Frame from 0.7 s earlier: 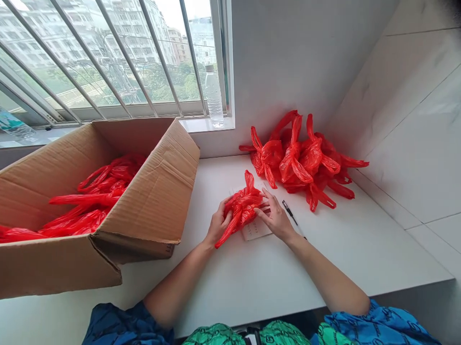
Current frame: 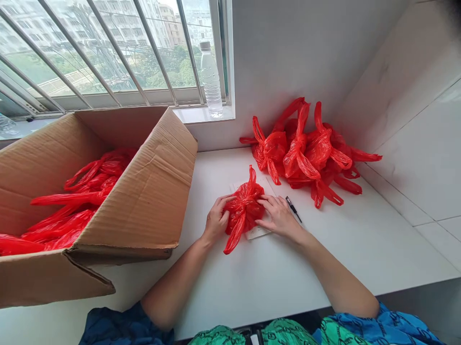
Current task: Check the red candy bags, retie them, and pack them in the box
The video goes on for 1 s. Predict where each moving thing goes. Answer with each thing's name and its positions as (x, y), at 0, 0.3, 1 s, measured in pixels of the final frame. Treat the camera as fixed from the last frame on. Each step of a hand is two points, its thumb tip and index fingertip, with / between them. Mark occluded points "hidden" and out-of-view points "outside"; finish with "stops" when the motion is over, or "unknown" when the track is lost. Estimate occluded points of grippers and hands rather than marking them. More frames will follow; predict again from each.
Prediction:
left hand: (225, 212)/(237, 199) (236, 208)/(239, 199) (242, 217)/(244, 199)

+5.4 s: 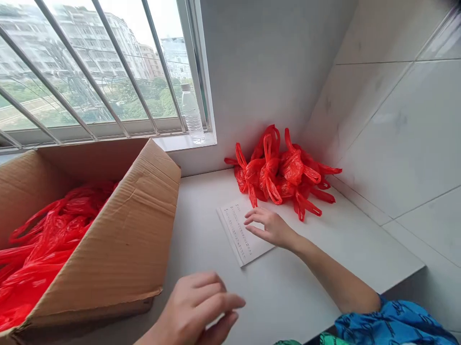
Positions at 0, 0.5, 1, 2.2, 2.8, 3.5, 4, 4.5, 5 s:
red plastic candy bag: (249, 175) (248, 174) (249, 201) (239, 223) (238, 224) (238, 224) (249, 234) (249, 230) (237, 238)
right hand: (249, 226)/(246, 225) (253, 177)/(255, 173) (262, 200)/(258, 195) (241, 236)/(242, 211) (240, 242)/(242, 211) (240, 241)/(241, 213) (261, 216)/(258, 212) (257, 224)/(251, 207) (250, 235)/(254, 234)

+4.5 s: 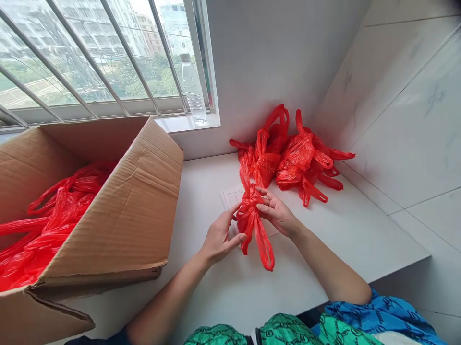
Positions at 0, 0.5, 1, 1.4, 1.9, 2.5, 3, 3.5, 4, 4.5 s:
red plastic candy bag: (250, 211) (237, 219) (233, 216) (238, 218) (243, 213) stops
left hand: (246, 232)/(243, 206) (229, 212)/(233, 210) (213, 208)/(219, 202) (221, 223)/(237, 206) (236, 223)/(237, 204) (235, 222)/(237, 205) (234, 222)/(237, 205) (234, 223)/(240, 205) stops
right hand: (258, 206)/(253, 190) (251, 216)/(254, 216) (255, 207)/(255, 208) (242, 229)/(242, 201) (240, 223)/(246, 197) (239, 225)/(247, 197) stops

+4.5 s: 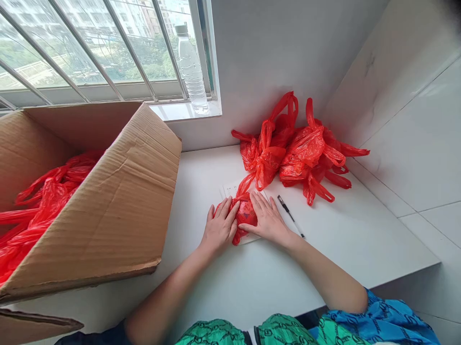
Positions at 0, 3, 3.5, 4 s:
red plastic candy bag: (244, 213) (41, 215) stops
right hand: (240, 224)/(249, 194) (253, 208)/(246, 207) (265, 169)/(268, 154) (275, 167)/(269, 168)

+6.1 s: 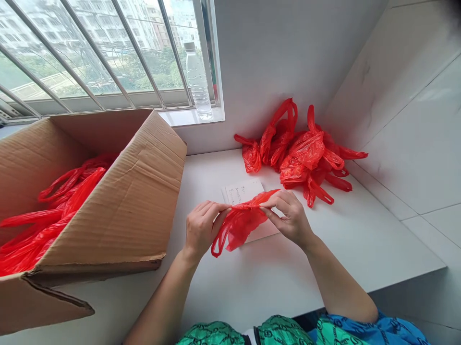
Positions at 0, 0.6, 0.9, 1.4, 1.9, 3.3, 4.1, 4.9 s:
red plastic candy bag: (243, 221) (241, 219) (249, 216) (250, 221) (253, 216) (246, 196) (248, 189) (243, 193)
left hand: (227, 210)/(229, 214) (245, 203)/(244, 207) (238, 198)/(237, 202) (244, 203)/(243, 206) (240, 203)/(240, 204) (227, 187)/(228, 188) (205, 177)/(209, 191) (227, 206)/(240, 197)
right hand: (263, 208)/(262, 212) (254, 203)/(253, 206) (266, 196)/(265, 200) (260, 202)/(262, 206) (267, 196)/(273, 189) (261, 173)/(264, 167) (280, 166)/(284, 148) (247, 193)/(251, 200)

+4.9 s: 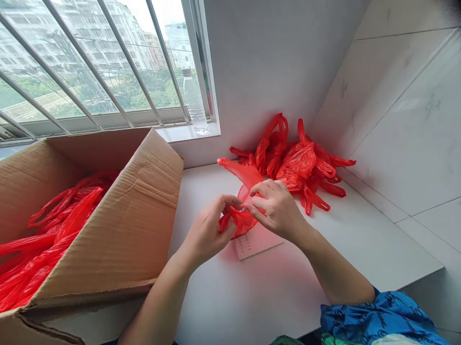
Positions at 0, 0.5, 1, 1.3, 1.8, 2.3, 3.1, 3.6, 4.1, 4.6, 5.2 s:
red plastic candy bag: (243, 206) (250, 228) (247, 228) (247, 227) (247, 224) (248, 226) (250, 226) (249, 228) (249, 228) (249, 228) (252, 226)
dark red candy packet: hidden hidden (246, 214) (246, 214) (249, 201) (249, 206) (252, 200) (239, 200) (242, 209) (241, 208) (251, 207)
left hand: (228, 219)/(240, 210) (237, 227)/(232, 239) (227, 244)/(230, 212) (225, 240)/(229, 212) (226, 216)/(234, 204) (236, 235)/(230, 228) (228, 225)/(238, 217) (238, 203)/(240, 198) (242, 206)/(243, 206) (241, 206)/(243, 204) (240, 225)/(232, 223)
right hand: (247, 206)/(251, 212) (258, 228)/(256, 214) (253, 224)/(242, 207) (261, 224)/(253, 203) (254, 204)/(254, 204) (258, 214)/(249, 205) (256, 207)/(252, 197) (245, 214)/(241, 198) (245, 220)/(249, 218) (246, 218)/(254, 222) (257, 207)/(257, 210)

